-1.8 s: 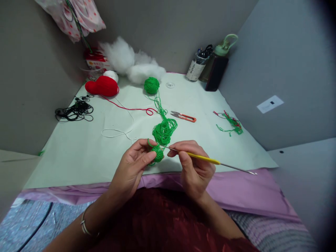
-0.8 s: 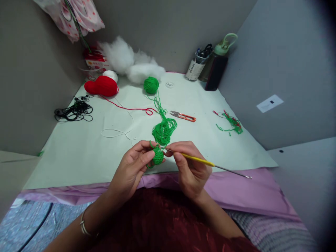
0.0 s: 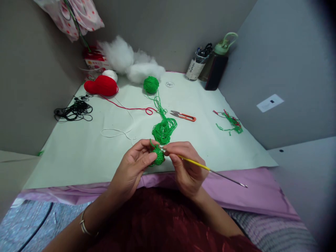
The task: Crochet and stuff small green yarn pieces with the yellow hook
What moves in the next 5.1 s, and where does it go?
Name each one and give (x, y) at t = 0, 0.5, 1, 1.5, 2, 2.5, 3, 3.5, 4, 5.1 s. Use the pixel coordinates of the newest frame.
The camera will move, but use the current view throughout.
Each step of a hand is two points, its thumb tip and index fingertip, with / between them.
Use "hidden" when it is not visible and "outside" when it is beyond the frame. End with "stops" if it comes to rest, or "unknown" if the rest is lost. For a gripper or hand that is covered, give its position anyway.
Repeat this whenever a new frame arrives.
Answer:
yellow crochet hook: (197, 164) (200, 162) (198, 157) (199, 148) (207, 148) (201, 151) (199, 159) (197, 156) (190, 157) (224, 49)
small green crocheted piece: (159, 156) (161, 158) (160, 159) (158, 157) (155, 156) (155, 156) (155, 156) (157, 158) (154, 156) (171, 71)
left hand: (159, 152)/(158, 145) (163, 154)/(164, 141) (160, 152)/(161, 134) (158, 149)/(161, 144) (154, 147)/(159, 144) (154, 147)/(160, 146) (154, 147)/(159, 146) (157, 151)/(160, 137) (154, 146)/(159, 131) (152, 41)/(163, 47)
right hand: (170, 154)/(164, 151) (173, 149)/(170, 145) (173, 150)/(167, 148) (175, 144)/(171, 143) (184, 143)/(178, 144) (177, 147)/(172, 146) (174, 151)/(170, 147) (172, 151)/(168, 148) (167, 153)/(162, 150) (197, 40)/(185, 52)

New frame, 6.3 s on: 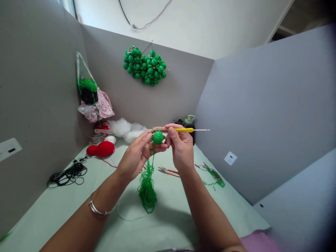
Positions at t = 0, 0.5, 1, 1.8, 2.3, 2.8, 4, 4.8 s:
yellow crochet hook: (184, 130) (182, 132) (182, 134) (182, 135) (182, 140) (186, 149) (180, 144) (175, 178)
small green crocheted piece: (158, 138) (155, 139) (156, 140) (155, 140) (155, 141) (159, 143) (155, 148) (145, 179)
left hand: (154, 132)/(162, 130) (155, 134)/(160, 129) (152, 135)/(160, 131) (156, 136)/(161, 132) (156, 138)/(160, 129) (162, 145)/(159, 127) (163, 152)/(147, 117) (151, 178)/(135, 144)
right hand: (169, 128)/(166, 128) (166, 130)/(164, 129) (165, 131)/(162, 131) (165, 132)/(162, 131) (163, 135)/(158, 134) (166, 139)/(160, 137) (159, 143)/(156, 142) (159, 175)/(151, 176)

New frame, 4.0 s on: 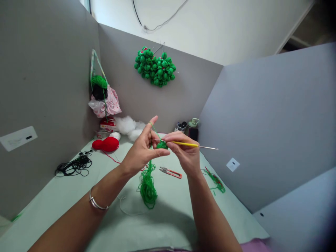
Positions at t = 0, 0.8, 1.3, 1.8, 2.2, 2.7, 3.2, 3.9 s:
yellow crochet hook: (188, 144) (181, 176) (180, 205) (182, 195) (175, 206) (173, 217) (171, 217) (170, 222)
small green crocheted piece: (162, 146) (151, 175) (151, 191) (142, 199) (153, 201) (151, 203) (148, 203) (148, 204)
left hand: (171, 150)/(156, 116) (158, 174)/(143, 141) (150, 184)/(152, 166) (146, 187)/(153, 172) (155, 194)/(152, 172) (156, 193)/(155, 175) (153, 192)/(148, 170) (150, 190)/(150, 178)
right hand: (167, 142)/(165, 140) (165, 172)/(158, 172) (158, 189)/(151, 186) (167, 190)/(162, 191) (158, 191)/(152, 189) (156, 197)/(150, 191) (156, 197)/(149, 194) (155, 200)/(149, 194)

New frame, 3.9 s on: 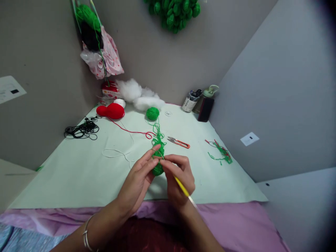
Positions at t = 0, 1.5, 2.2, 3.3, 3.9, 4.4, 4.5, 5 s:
yellow crochet hook: (182, 187) (191, 162) (189, 166) (194, 161) (198, 164) (187, 183) (199, 169) (191, 161)
small green crocheted piece: (158, 169) (158, 173) (160, 173) (157, 177) (157, 172) (163, 180) (160, 170) (156, 169)
left hand: (160, 156)/(160, 145) (162, 162)/(162, 148) (163, 165)/(160, 145) (163, 163)/(163, 149) (161, 160)/(162, 148) (166, 165)/(166, 151) (164, 163)/(166, 151) (161, 158)/(166, 151)
right hand: (165, 166)/(160, 161) (173, 159)/(170, 159) (169, 163)/(164, 161) (177, 161)/(171, 162) (182, 159)/(178, 160) (171, 167)/(165, 162) (178, 162)/(173, 162) (175, 157)/(170, 156)

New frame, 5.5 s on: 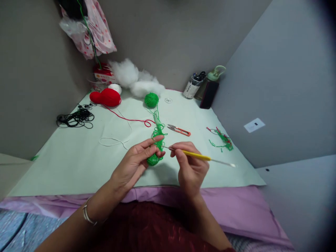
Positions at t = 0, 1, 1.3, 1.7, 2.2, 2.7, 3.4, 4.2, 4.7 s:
yellow crochet hook: (197, 155) (108, 152) (115, 153) (115, 151) (141, 153) (171, 114) (165, 124) (176, 118) (175, 119)
small green crocheted piece: (153, 160) (103, 138) (114, 138) (106, 138) (128, 143) (142, 125) (142, 126) (151, 125) (154, 125)
orange thread snips: (180, 130) (178, 125) (151, 135) (151, 130) (177, 122) stops
left hand: (162, 147)/(164, 138) (91, 121)/(93, 128) (98, 122)/(98, 129) (97, 124)/(98, 130) (143, 132)/(137, 135) (157, 123)/(153, 127) (155, 124)/(157, 125) (149, 120)/(158, 121) (154, 128)/(156, 122)
right hand: (175, 149)/(171, 147) (181, 126)/(176, 127) (147, 138)/(149, 134) (148, 131)/(154, 130) (138, 150)/(137, 155) (170, 115)/(168, 117) (154, 125)/(156, 130) (168, 118)/(165, 121) (167, 117)/(164, 121)

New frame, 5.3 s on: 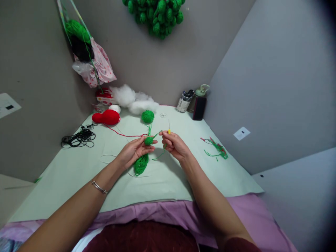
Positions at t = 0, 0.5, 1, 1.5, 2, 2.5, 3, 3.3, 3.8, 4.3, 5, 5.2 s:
yellow crochet hook: (170, 133) (172, 132) (185, 123) (181, 124) (176, 125) (160, 142) (157, 145) (181, 129) (191, 126) (170, 137) (174, 132) (168, 136)
small green crocheted piece: (149, 141) (154, 141) (172, 127) (172, 126) (173, 125) stops
loose green yarn bundle: (141, 164) (141, 164) (141, 164) (141, 164) (141, 164) (141, 164) (141, 164) (141, 158) (127, 115) (127, 118) stops
left hand: (146, 137)/(154, 138) (146, 137)/(153, 138) (144, 137)/(150, 137) (145, 137)/(150, 139) (137, 135)/(135, 138) (133, 153)/(132, 155) (145, 138)/(143, 140) (143, 145)/(150, 139) (127, 117)/(129, 111) (165, 140)/(164, 135) (152, 130)/(153, 133) (155, 133)/(156, 136)
right hand: (163, 132)/(160, 135) (164, 131)/(161, 133) (178, 120)/(177, 121) unknown

